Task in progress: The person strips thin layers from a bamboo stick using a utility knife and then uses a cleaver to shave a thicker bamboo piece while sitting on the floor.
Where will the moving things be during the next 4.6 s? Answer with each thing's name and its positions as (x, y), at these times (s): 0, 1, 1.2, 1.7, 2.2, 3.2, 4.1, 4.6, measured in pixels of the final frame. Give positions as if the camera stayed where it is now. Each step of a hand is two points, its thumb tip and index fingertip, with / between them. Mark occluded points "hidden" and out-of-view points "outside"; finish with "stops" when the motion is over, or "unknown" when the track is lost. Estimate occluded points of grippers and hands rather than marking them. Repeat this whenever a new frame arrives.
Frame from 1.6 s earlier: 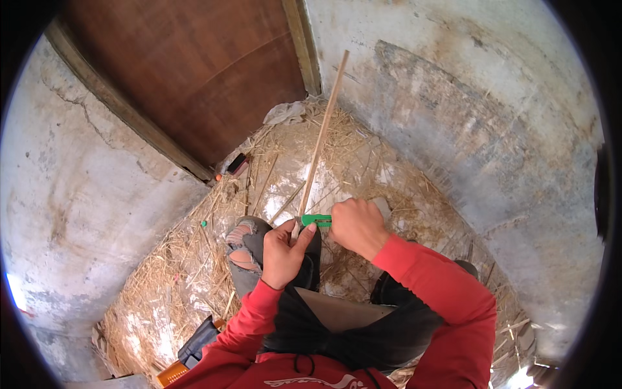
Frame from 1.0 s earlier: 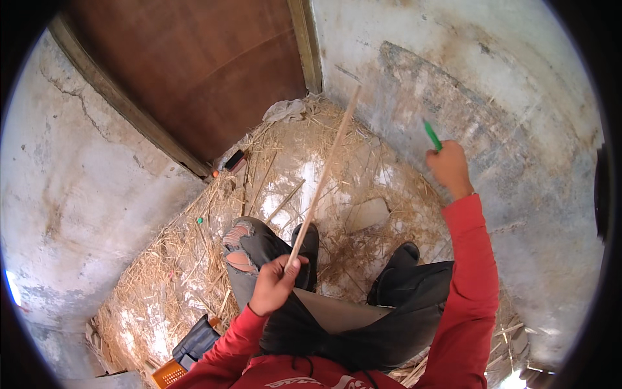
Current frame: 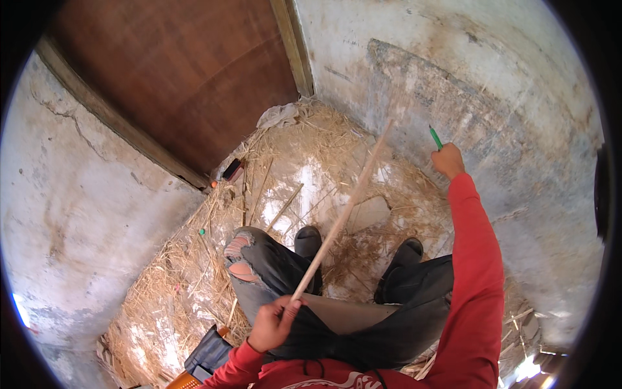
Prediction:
thin bamboo strip: (328, 240) (334, 227) (331, 231) (343, 237) (337, 225) (312, 207) (315, 240) (330, 218)
green utility knife: (437, 141) (428, 132) (456, 127) (425, 133) (410, 146) (341, 209) (435, 132) (395, 140)
left hand: (298, 304)/(304, 304) (294, 302)/(307, 314) (291, 304)/(303, 315) (297, 306)/(305, 312) (298, 273)/(302, 274) (298, 229)/(308, 234) (291, 285)/(302, 287) (301, 269)/(311, 270)
right hand: (432, 151)/(440, 155) (399, 136)/(394, 140) (431, 118)/(424, 119) (398, 132)/(395, 150) (387, 151)/(403, 176) (345, 217)/(352, 213) (432, 140)/(437, 147) (369, 146)/(366, 159)

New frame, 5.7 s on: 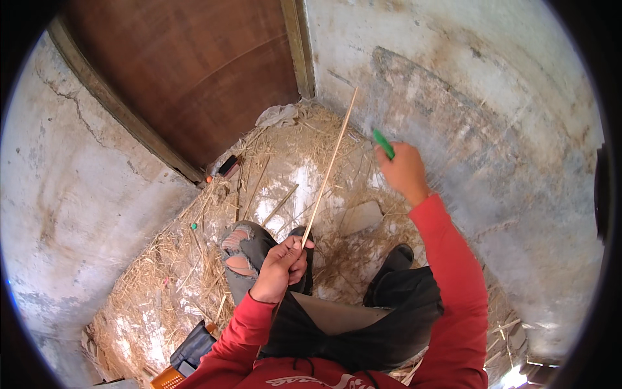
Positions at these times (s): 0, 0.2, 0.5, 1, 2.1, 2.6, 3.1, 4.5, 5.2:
thin bamboo strip: (312, 218) (308, 215) (302, 216) (323, 251) (331, 232) (304, 215) (323, 252) (301, 209) (316, 225)
green utility knife: (385, 146) (335, 210) (319, 230) (398, 143) (388, 156) (323, 230) (394, 148) (318, 225) (415, 135)
left hand: (299, 242)/(311, 248) (298, 229)/(310, 235) (293, 227)/(301, 237) (306, 275)/(312, 286) (313, 268)/(323, 258) (296, 238)/(308, 232) (297, 295)/(310, 290) (297, 237)/(303, 226) (295, 275)/(303, 263)
right hand: (377, 155)/(386, 162) (343, 221)/(351, 217) (337, 236)/(340, 233) (407, 156)/(411, 154) (368, 163)/(371, 173) (339, 238)/(344, 234) (401, 164)/(408, 162) (337, 228)/(339, 226) (407, 150)/(414, 154)

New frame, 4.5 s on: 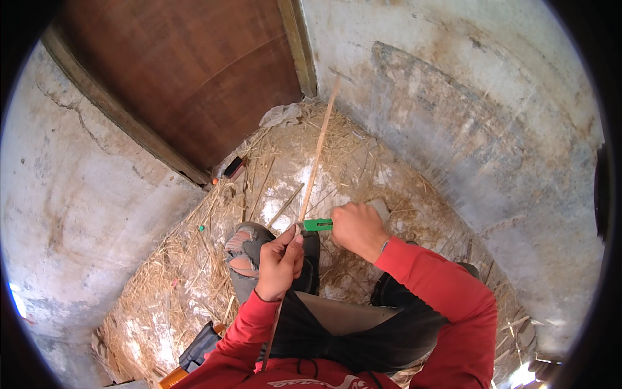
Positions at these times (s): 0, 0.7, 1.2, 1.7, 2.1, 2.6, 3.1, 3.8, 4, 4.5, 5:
thin bamboo strip: (303, 209) (318, 224) (307, 205) (320, 242) (314, 243) (305, 203) (305, 204) (297, 220) (303, 204) (308, 191) (335, 238)
green utility knife: (322, 225) (418, 130) (324, 226) (386, 151) (428, 136) (336, 207) (319, 223) (451, 134) (400, 139) (320, 216) (413, 132)
left hand: (299, 237)/(305, 226) (298, 275)/(306, 263) (294, 254)/(302, 239) (297, 289)/(306, 278) (286, 307)/(290, 297) (302, 249)/(303, 236) (303, 248)/(303, 238) (285, 265)/(285, 252) (299, 235)/(304, 223) (304, 223)/(310, 218) (311, 288)/(317, 280)
right hand: (340, 227)/(343, 225) (411, 146)/(417, 150) (343, 231)/(346, 228) (397, 161)/(401, 160) (428, 151)/(435, 148) (348, 222)/(355, 216) (339, 220)/(342, 221) (446, 148)/(454, 149) (396, 159)/(406, 157) (338, 221)/(343, 219) (423, 145)/(426, 145)

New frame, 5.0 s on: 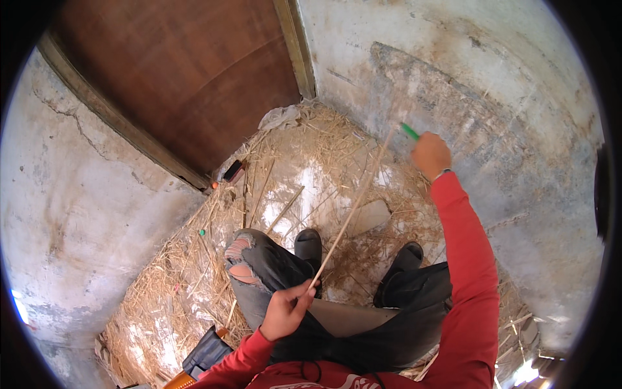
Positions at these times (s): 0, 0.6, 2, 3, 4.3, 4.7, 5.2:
thin bamboo strip: (335, 243) (67, 243) (326, 172) (343, 191) (326, 176) (364, 203) (372, 199)
green utility knife: (412, 133) (390, 143) (361, 172) (417, 131) (335, 206) (443, 133) (407, 138)
left hand: (312, 294)/(318, 285) (75, 233)/(80, 220) (305, 258)/(310, 239) (304, 296)/(305, 281) (311, 265)/(311, 250) (304, 307)/(313, 295) (309, 290)/(322, 287)
right hand: (422, 146)/(425, 146) (383, 158)/(392, 163) (350, 180)/(366, 186) (413, 140)/(420, 148) (350, 214)/(355, 211) (431, 143)/(436, 146) (385, 138)/(391, 147)

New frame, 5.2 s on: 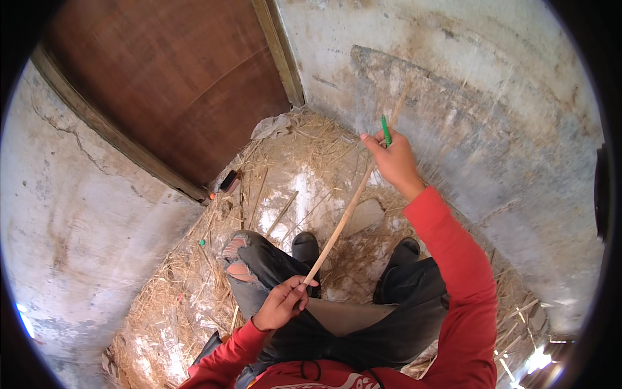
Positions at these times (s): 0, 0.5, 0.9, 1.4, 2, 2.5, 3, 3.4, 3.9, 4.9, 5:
thin bamboo strip: (357, 194) (357, 190) (243, 119) (236, 209) (246, 227) (245, 240) (261, 234) (299, 230) (329, 213) (312, 212) (323, 231)
green utility knife: (387, 134) (386, 134) (388, 138) (342, 180) (382, 141) (383, 137) (362, 157) (346, 164) (391, 132) (335, 178) (363, 152)
left hand: (302, 286)/(316, 283) (303, 291)/(314, 281) (234, 249)/(232, 235) (219, 227)/(220, 220) (236, 233)/(239, 229) (244, 240)/(245, 237) (254, 242)/(256, 230) (301, 253)/(312, 242) (304, 283)/(312, 267) (308, 253)/(310, 242) (315, 275)/(319, 265)
right hand: (364, 135)/(373, 144) (364, 141)/(383, 130) (362, 140)/(372, 124) (316, 189)/(317, 182) (349, 140)/(344, 138) (354, 144)/(357, 150) (337, 159)/(335, 169) (323, 172)/(326, 183) (367, 127)/(364, 143) (348, 187)/(353, 188) (371, 162)/(376, 162)

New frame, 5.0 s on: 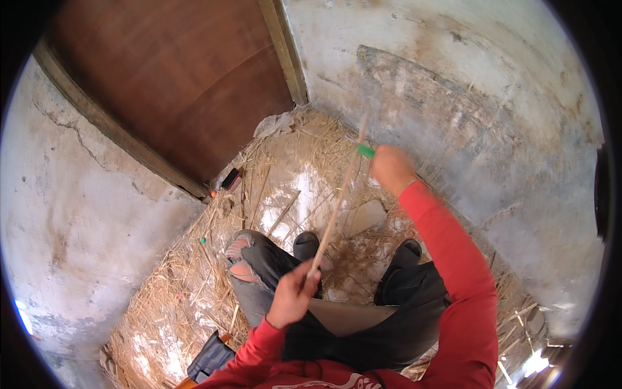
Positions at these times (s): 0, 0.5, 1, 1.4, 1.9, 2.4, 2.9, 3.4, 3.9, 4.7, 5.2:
thin bamboo strip: (328, 231) (319, 226) (336, 234) (317, 212) (310, 209) (327, 245) (308, 229) (307, 225) (311, 248) (340, 234) (322, 220)
green utility knife: (368, 152) (418, 125) (405, 129) (358, 171) (323, 219) (383, 144) (366, 162) (325, 213) (404, 141) (404, 124) (375, 150)
left hand: (319, 276)/(323, 265) (297, 292)/(302, 277) (312, 293)/(320, 286) (310, 247)/(319, 243) (309, 229)/(313, 237) (315, 278)/(316, 281) (300, 263)/(304, 270) (304, 253)/(306, 257) (298, 291)/(300, 294) (312, 296)/(324, 288) (311, 263)/(317, 257)
right hand: (377, 162)/(381, 162) (399, 126)/(403, 137) (382, 124)/(390, 142) (350, 187)/(361, 183) (339, 220)/(341, 219) (392, 151)/(395, 150) (374, 178)/(381, 176) (341, 215)/(343, 212) (405, 154)/(410, 154) (384, 116)/(381, 130) (353, 164)/(362, 170)

